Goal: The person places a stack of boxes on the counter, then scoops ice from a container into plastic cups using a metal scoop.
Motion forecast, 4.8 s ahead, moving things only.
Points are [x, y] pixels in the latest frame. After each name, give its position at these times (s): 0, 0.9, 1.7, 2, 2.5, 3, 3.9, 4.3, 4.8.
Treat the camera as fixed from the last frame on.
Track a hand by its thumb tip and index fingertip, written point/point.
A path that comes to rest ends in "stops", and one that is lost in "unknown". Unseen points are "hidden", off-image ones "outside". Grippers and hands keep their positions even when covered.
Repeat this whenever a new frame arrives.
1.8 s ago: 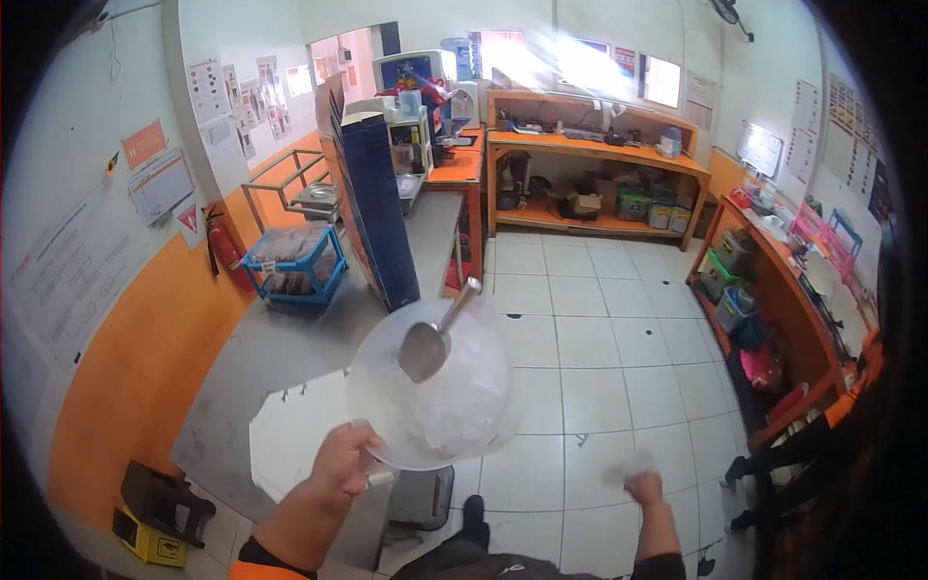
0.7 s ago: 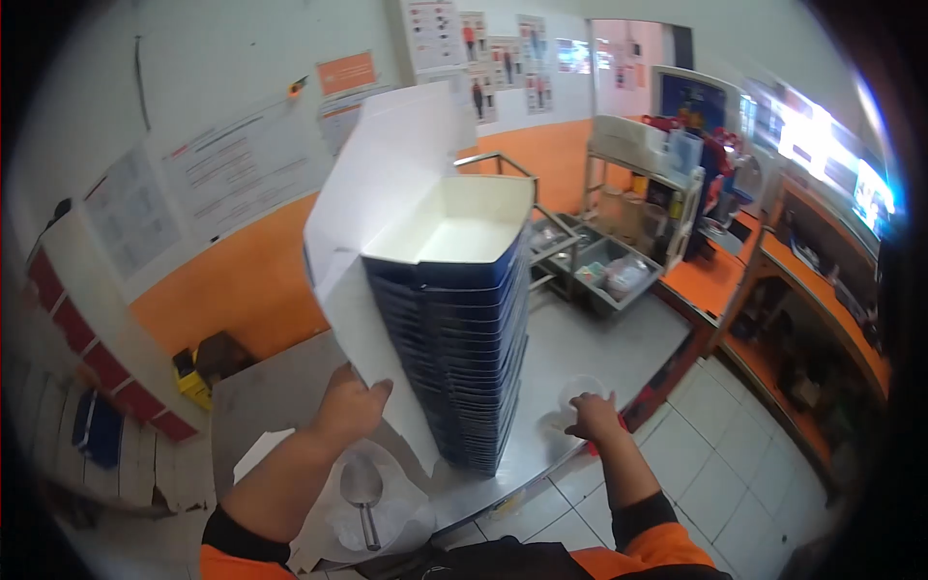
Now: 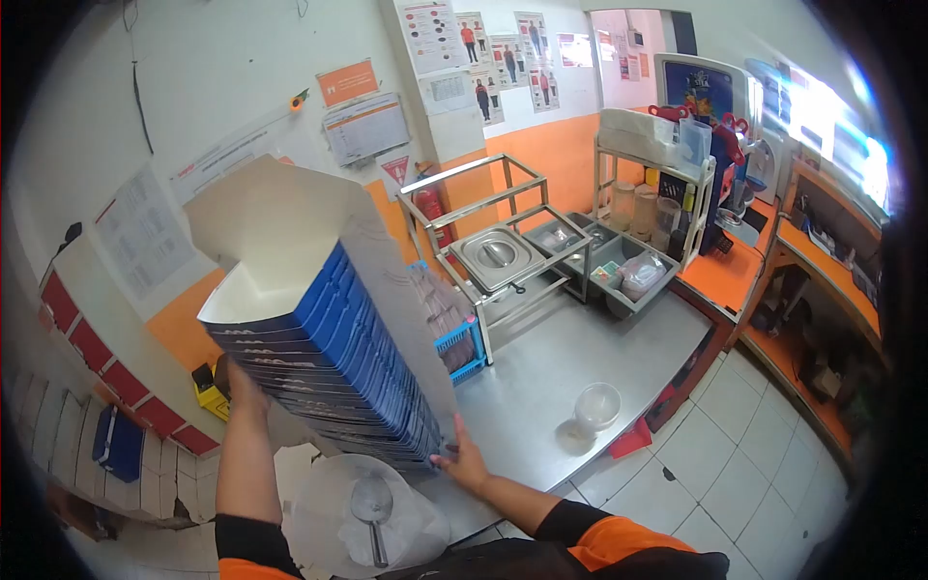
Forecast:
tall stack of blue paper boxes: [331, 348] [356, 317] [365, 313] [337, 327] stops
stack of clear plastic cups: [594, 410] [594, 410] [594, 410] [594, 410] [594, 410] [575, 437] [559, 463] [501, 411] [506, 408]
clear plastic cup: hidden hidden hidden hidden hidden hidden hidden [504, 509] outside
left hand: [230, 337]/[258, 326] [293, 311]/[312, 329] [313, 357]/[351, 362] [317, 362]/[354, 364] [306, 360]/[329, 362] outside/[366, 549] [546, 511]/[515, 475] [511, 526]/[487, 496] outside
right hand: [428, 460]/[461, 415] [404, 424]/[414, 414] [413, 434]/[405, 417] [426, 417]/[417, 403] [492, 399]/[516, 357] [576, 464]/[589, 404] [578, 471]/[569, 425] [503, 435]/[490, 383] [375, 544]/[371, 522]

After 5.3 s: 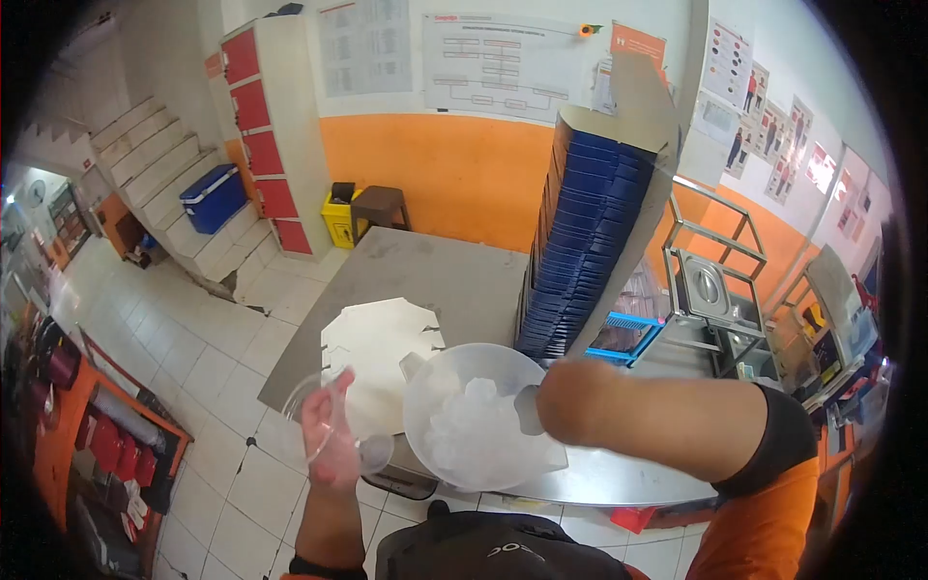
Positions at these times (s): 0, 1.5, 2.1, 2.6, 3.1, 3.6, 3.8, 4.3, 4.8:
metal ice scoop: [531, 410] [471, 403] [492, 407] [544, 389] [544, 358] [464, 401] [469, 398] [479, 399] [566, 364]
clear plastic cup: [334, 428] [397, 307] [444, 320] [455, 374] [443, 382] [408, 348] [407, 341] [443, 337] [484, 386]
left hand: [330, 471]/[324, 385] [397, 366]/[410, 325] [435, 396]/[429, 324] [425, 410]/[405, 345] [445, 417]/[401, 345] [436, 388]/[378, 324] [435, 385]/[374, 321] [443, 380]/[379, 310] [479, 416]/[430, 350]
right hand: [566, 416]/[569, 411] [506, 407]/[506, 396] [541, 417]/[533, 400] [608, 410]/[602, 393] [601, 391]/[606, 377] [499, 409]/[499, 402] [511, 406]/[505, 392] [526, 406]/[523, 392] [640, 381]/[636, 365]

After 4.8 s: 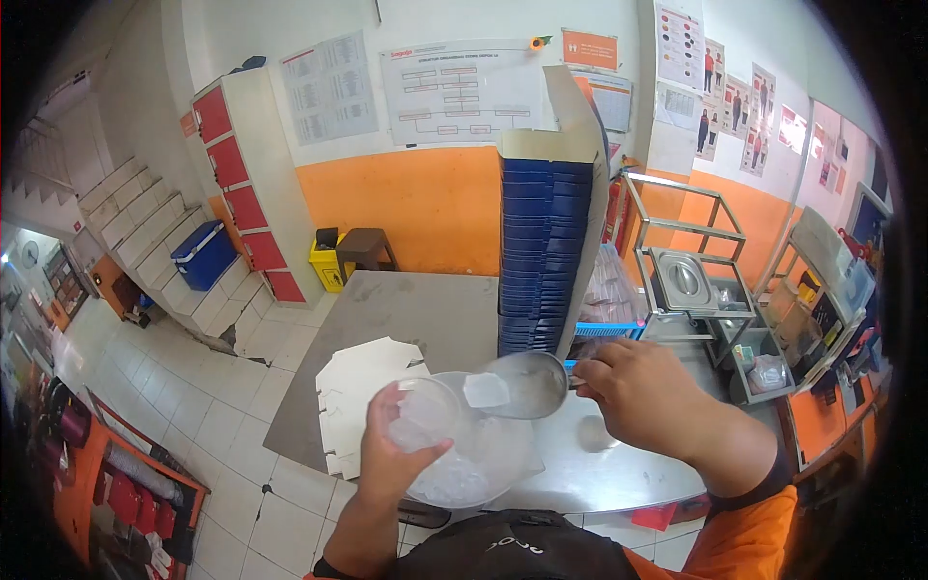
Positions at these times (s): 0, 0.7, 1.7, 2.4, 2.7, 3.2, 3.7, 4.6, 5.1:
metal ice scoop: [522, 386] [645, 289] [787, 426] [756, 382] [678, 391] [496, 383] [470, 346] [483, 389] [481, 414]
clear plastic cup: [422, 416] [592, 415] [761, 425] [768, 419] stops
large clump of ice: hidden hidden hidden [469, 481] [462, 454] [443, 415] [442, 418] [430, 422] [423, 428]
left hand: [447, 442]/[395, 386] [579, 456]/[552, 365] [440, 435]/[427, 401] [440, 499]/[474, 465] [450, 481]/[469, 437] [436, 427]/[438, 392] [434, 429]/[430, 395] [393, 406]/[433, 391] [394, 408]/[435, 403]
right hand: [591, 394]/[586, 379] [600, 385]/[620, 378] [761, 438]/[766, 440] [718, 408]/[723, 414] [663, 432]/[673, 435] [558, 423]/[564, 409] [539, 417]/[531, 406] [537, 427]/[542, 414] [539, 439]/[533, 424]

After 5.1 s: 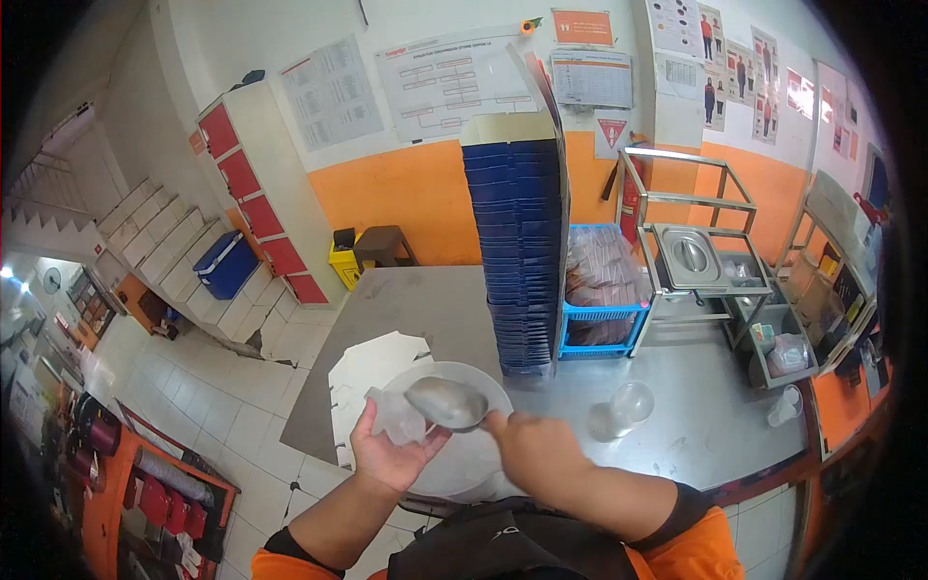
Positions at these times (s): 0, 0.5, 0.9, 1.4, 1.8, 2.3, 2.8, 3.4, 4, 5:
metal ice scoop: [450, 403] [503, 331] [506, 369] [520, 347] [478, 350] [442, 386] [454, 402] [630, 351] [622, 361] [657, 347]
stack of clear plastic cups: [629, 406] [629, 406] [629, 406] [629, 406] [629, 406] [629, 406] [629, 406] [629, 406] [630, 408] [651, 410]
left hand: [372, 398]/[415, 393] [414, 426]/[408, 387] [432, 456]/[449, 406] [392, 442]/[424, 399] [386, 398]/[425, 393] [374, 402]/[422, 401] [378, 403]/[431, 405] [345, 396]/[408, 384] [620, 489]/[624, 435] [591, 472]/[564, 418]
right hand: [510, 430]/[503, 415] [557, 397]/[554, 379] [557, 422]/[561, 404] [563, 424]/[565, 399] [513, 437]/[516, 407] [493, 441]/[493, 412] [501, 446]/[501, 421] [619, 408]/[647, 393] [618, 414]/[644, 397] [647, 451]/[662, 390]

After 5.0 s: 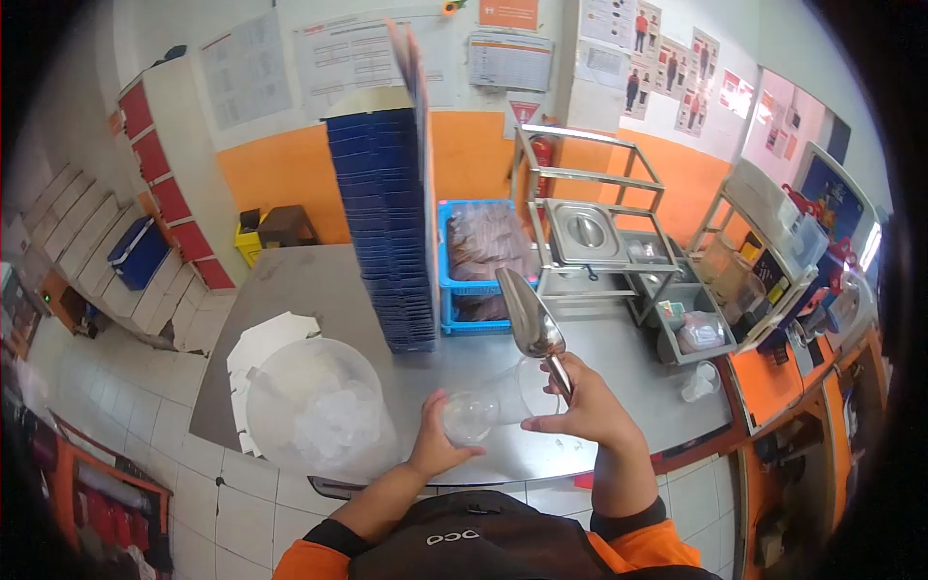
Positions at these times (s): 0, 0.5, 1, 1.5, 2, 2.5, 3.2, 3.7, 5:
metal ice scoop: [532, 320] [315, 375] [311, 391] [320, 382] [329, 414] [329, 403] [277, 341] [317, 403] [351, 418]
stack of clear plastic cups: [539, 386] [462, 416] stops
clear plastic cup: [468, 416] [258, 461] [222, 396] [230, 390] [224, 392] [222, 403] [280, 400] [200, 390] [230, 376]
left hand: [482, 450]/[444, 395] [298, 497]/[214, 428] [244, 420]/[198, 383] [251, 421]/[207, 376] [246, 422]/[200, 377] [252, 433]/[186, 387] [313, 425]/[267, 371] [234, 409]/[177, 371] [262, 397]/[207, 360]
right hand: [528, 429]/[542, 366] [387, 415]/[391, 395] [337, 376]/[339, 375] [335, 351]/[340, 351] [343, 384]/[345, 384] [351, 375]/[345, 374] [334, 324]/[335, 319] [339, 391]/[346, 383] [351, 397]/[354, 399]

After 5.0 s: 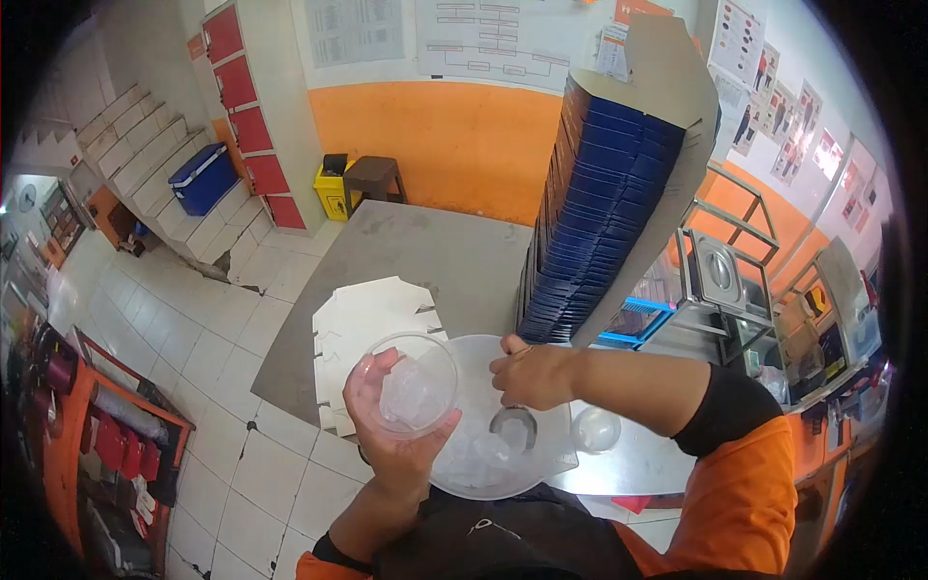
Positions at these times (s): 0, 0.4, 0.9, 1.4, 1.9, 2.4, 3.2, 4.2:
metal ice scoop: [512, 429] [497, 437] [505, 418] [581, 368] [609, 348] [585, 424] [782, 408] [800, 404]
stack of clear plastic cups: [594, 429] [594, 429] [594, 429] [594, 429] [594, 429] [595, 432] [596, 436] [543, 435]
clear plastic cup: [407, 386] [425, 384] [418, 399] [484, 426] [508, 447] [667, 496] [784, 442] [776, 432]
left hand: [454, 416]/[370, 358] [462, 410]/[374, 356] [446, 423]/[352, 360] [492, 440]/[431, 367] [507, 458]/[453, 385] [612, 490]/[593, 413] [663, 483]/[670, 446] [599, 466]/[598, 437]
right hand: [518, 407]/[517, 407] [517, 405]/[503, 409] [533, 387]/[515, 386] [648, 334]/[627, 328] [698, 309]/[683, 305] [647, 489]/[657, 400] [765, 461]/[783, 444] [783, 417]/[791, 428]

